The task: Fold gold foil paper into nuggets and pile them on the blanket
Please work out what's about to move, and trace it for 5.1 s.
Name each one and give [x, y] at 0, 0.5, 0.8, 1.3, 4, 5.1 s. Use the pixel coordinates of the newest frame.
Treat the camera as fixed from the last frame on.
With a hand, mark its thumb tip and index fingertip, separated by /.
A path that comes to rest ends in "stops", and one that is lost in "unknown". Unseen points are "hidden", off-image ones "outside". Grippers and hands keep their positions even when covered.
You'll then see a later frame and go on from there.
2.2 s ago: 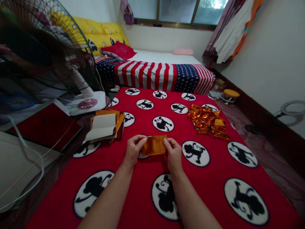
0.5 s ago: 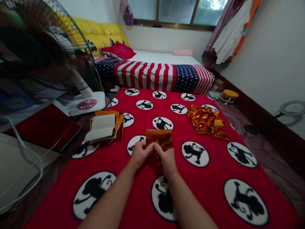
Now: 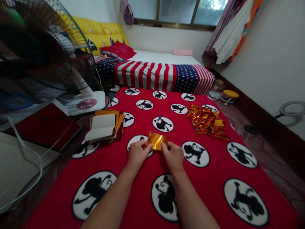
left hand: [151, 145]/[148, 148] [152, 147]/[158, 145] [153, 146]/[157, 147] [154, 146]/[158, 143] [151, 147]/[150, 134] [151, 147]/[150, 135]
right hand: [163, 142]/[165, 151] [163, 142]/[169, 135] [137, 153]/[150, 134] [159, 151]/[164, 138] unknown

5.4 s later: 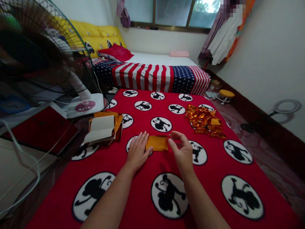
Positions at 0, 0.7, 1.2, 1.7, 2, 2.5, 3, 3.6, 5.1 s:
gold foil paper sheet: [157, 143] [157, 143] [157, 145] [159, 162] stops
left hand: [151, 147]/[149, 134] [150, 147]/[152, 141] [151, 149]/[152, 149] [148, 168]/[154, 169] [154, 168]/[153, 170] [151, 171]/[153, 172] [149, 167]/[148, 173] [147, 167]/[146, 173] [146, 164]/[145, 169]
right hand: [173, 141]/[174, 135] [164, 146]/[164, 142] [162, 148]/[163, 148] [164, 170]/[162, 168] [167, 169]/[162, 168] [165, 170]/[164, 173] [168, 167]/[168, 171] [169, 168]/[170, 171] [171, 168]/[172, 172]

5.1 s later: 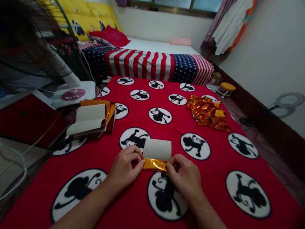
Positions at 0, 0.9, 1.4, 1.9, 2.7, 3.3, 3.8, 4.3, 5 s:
gold foil paper sheet: [156, 155] [157, 155] [157, 154] [157, 154] [159, 154] [160, 129] [160, 130] [163, 130] [159, 131]
left hand: [142, 159]/[140, 166] [141, 159]/[140, 165] [144, 160]/[150, 159] [154, 168]/[158, 167] [151, 172]/[161, 168] [158, 141]/[163, 140] [158, 139]/[161, 138] [154, 133]/[158, 132] [156, 138]/[158, 137]
right hand: [170, 163]/[172, 168] [170, 164]/[172, 168] [170, 163]/[172, 167] [171, 164]/[172, 167] [169, 163]/[173, 167] [170, 135]/[172, 137] [171, 135]/[171, 137] [133, 153]/[150, 127] [152, 157]/[164, 135]

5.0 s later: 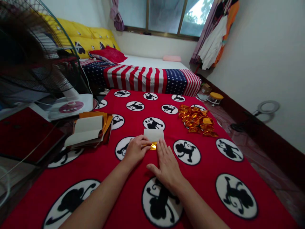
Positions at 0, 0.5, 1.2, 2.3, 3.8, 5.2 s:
left hand: [150, 146]/[153, 144] [169, 170]/[169, 147] [153, 160]/[153, 145] [150, 158]/[158, 147] [152, 157]/[155, 145] [154, 157]/[158, 146]
right hand: [147, 165]/[157, 143] [151, 162]/[155, 144] [159, 155]/[169, 142] [150, 160]/[159, 144] [150, 162]/[158, 144] [150, 163]/[156, 146]

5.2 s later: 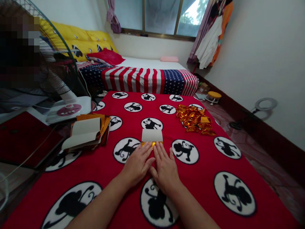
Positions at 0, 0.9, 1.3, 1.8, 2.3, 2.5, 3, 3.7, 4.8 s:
gold foil paper sheet: [152, 138] [154, 139] [153, 140] [152, 136] [147, 138] [146, 139] [149, 139] [146, 152] [145, 154]
left hand: [152, 158]/[156, 146] [146, 154]/[150, 145] [145, 152]/[149, 145] [140, 141]/[132, 130] [138, 140]/[134, 132] [138, 140]/[134, 131] [141, 149]/[139, 132] [142, 143]/[141, 140] [144, 151]/[145, 141]
right hand: [148, 163]/[154, 146] [161, 150]/[163, 140] [160, 144]/[167, 134] [156, 143]/[157, 142] [151, 145]/[153, 146] [153, 143]/[156, 143] [158, 142]/[162, 138] [166, 139]/[160, 136] [150, 150]/[151, 144]

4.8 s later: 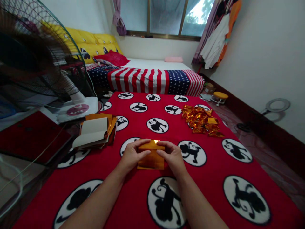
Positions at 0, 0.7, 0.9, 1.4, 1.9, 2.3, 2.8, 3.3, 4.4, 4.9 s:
left hand: [151, 151]/[151, 141] [150, 148]/[151, 146] [150, 148]/[150, 147] [147, 146]/[149, 145] [148, 147]/[146, 146] [148, 147]/[147, 141] [148, 146]/[147, 143] [148, 146]/[147, 144] stops
right hand: [157, 151]/[157, 144] [157, 148]/[155, 148] [158, 147]/[157, 148] [161, 146]/[160, 146] [161, 145]/[167, 142] [161, 146]/[162, 141] [161, 145]/[163, 142] [161, 146]/[162, 142] [160, 148]/[160, 143] [160, 147]/[161, 147]

